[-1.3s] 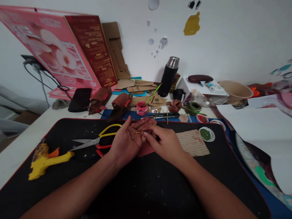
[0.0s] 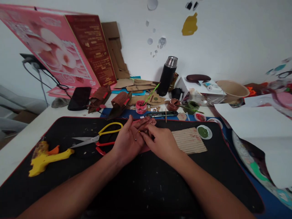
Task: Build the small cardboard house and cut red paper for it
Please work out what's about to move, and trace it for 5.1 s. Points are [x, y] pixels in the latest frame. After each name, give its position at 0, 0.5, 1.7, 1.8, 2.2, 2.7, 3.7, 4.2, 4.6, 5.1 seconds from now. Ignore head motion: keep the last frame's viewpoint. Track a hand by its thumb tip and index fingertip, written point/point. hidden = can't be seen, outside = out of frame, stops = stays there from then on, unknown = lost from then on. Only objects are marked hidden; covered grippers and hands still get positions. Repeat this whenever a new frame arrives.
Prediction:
tiny gold beads: [136, 137] [136, 139] [138, 131] [139, 130] [144, 134] [141, 132] [143, 135] hidden hidden hidden
small white stick: hidden hidden hidden hidden [170, 138] [169, 137] [166, 133] stops
left hand: [134, 115]/[150, 117] [136, 116]/[151, 120] [137, 118]/[147, 116] [138, 119]/[146, 116] [142, 122]/[149, 120] [140, 121]/[148, 119] [142, 124]/[151, 123] [144, 122]/[147, 124] [146, 117]/[146, 124] [146, 111]/[144, 118]
right hand: [142, 134]/[142, 131] [143, 134]/[144, 133] [141, 129]/[143, 131] [147, 129]/[148, 131] [169, 150]/[170, 158] [160, 127]/[160, 134] [185, 168]/[182, 166] [181, 159]/[179, 158] [156, 124]/[154, 124] [152, 121]/[150, 119]

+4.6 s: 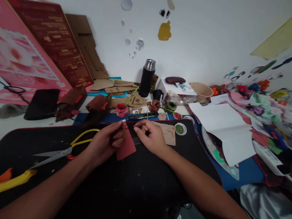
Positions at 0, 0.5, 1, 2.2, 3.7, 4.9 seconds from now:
left hand: [125, 122]/[125, 130] [126, 116]/[124, 123] [131, 119]/[131, 128] [129, 126]/[125, 129] [86, 101]/[81, 109] [102, 125]/[108, 126]
right hand: [136, 128]/[135, 127] [132, 125]/[131, 123] [133, 130]/[132, 128] [130, 126]/[129, 125] [143, 113]/[141, 113] [131, 128]/[129, 127]

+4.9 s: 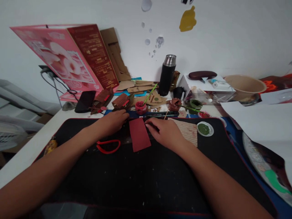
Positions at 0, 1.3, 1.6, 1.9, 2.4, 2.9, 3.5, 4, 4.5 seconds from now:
red paper rectangle: [140, 134] [140, 134] [140, 134] [140, 134] [140, 134] [140, 134] [140, 134] [137, 134] [134, 126]
left hand: [123, 121]/[128, 121] [119, 122]/[121, 122] [119, 126]/[121, 123] [120, 128]/[121, 121] [118, 130]/[121, 123] [125, 128]/[126, 127] [126, 127]/[125, 127] [131, 129]/[130, 129] [129, 138]/[130, 136]
right hand: [147, 125]/[146, 124] [144, 131]/[145, 130] [144, 131]/[145, 131] [144, 132]/[145, 132] [143, 132]/[145, 133] [143, 133]/[144, 133] [143, 134]/[145, 134] [142, 140]/[146, 137] [148, 139]/[152, 133]

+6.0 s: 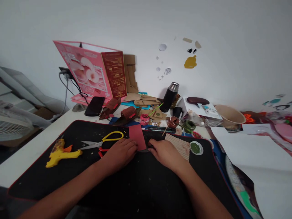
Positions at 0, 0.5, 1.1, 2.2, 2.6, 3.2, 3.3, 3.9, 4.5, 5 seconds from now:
red paper rectangle: [137, 137] [137, 137] [137, 137] [137, 138] [137, 140] [142, 141] stops
steel ruler: [142, 151] [141, 152] [141, 153] [140, 162] stops
left hand: [135, 151]/[138, 149] [134, 149]/[136, 148] [134, 147]/[138, 147] [132, 130]/[132, 130] [134, 132]/[134, 131] [138, 132]/[138, 132] [138, 132]/[138, 132] [133, 136]/[134, 136] [131, 151]/[132, 152] [130, 153]/[130, 155]
right hand: [150, 149]/[150, 147] [148, 154]/[148, 152] [149, 153]/[149, 151] [143, 150]/[147, 149] [144, 153]/[147, 148] [150, 155]/[152, 149] [150, 155]/[152, 150] [149, 156]/[151, 149] stops

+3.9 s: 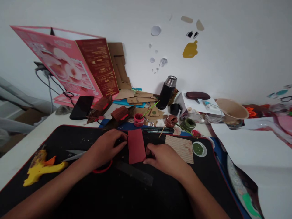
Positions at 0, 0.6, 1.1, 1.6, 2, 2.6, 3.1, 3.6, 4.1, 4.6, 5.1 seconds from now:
left hand: [126, 141]/[127, 140] [124, 158]/[125, 160] [123, 161]/[124, 163] [123, 158]/[124, 159] [129, 149]/[128, 149] [131, 145]/[130, 146] stops

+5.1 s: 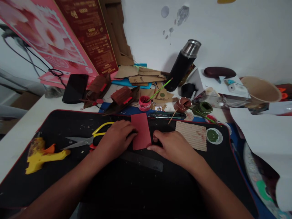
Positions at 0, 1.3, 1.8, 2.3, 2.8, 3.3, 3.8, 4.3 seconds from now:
left hand: [135, 133]/[137, 132] [138, 133]/[138, 134] [135, 132]/[135, 132] [120, 119]/[118, 122] [119, 121]/[119, 122] [120, 121]/[121, 123] [122, 122]/[125, 122] [123, 127]/[126, 127]

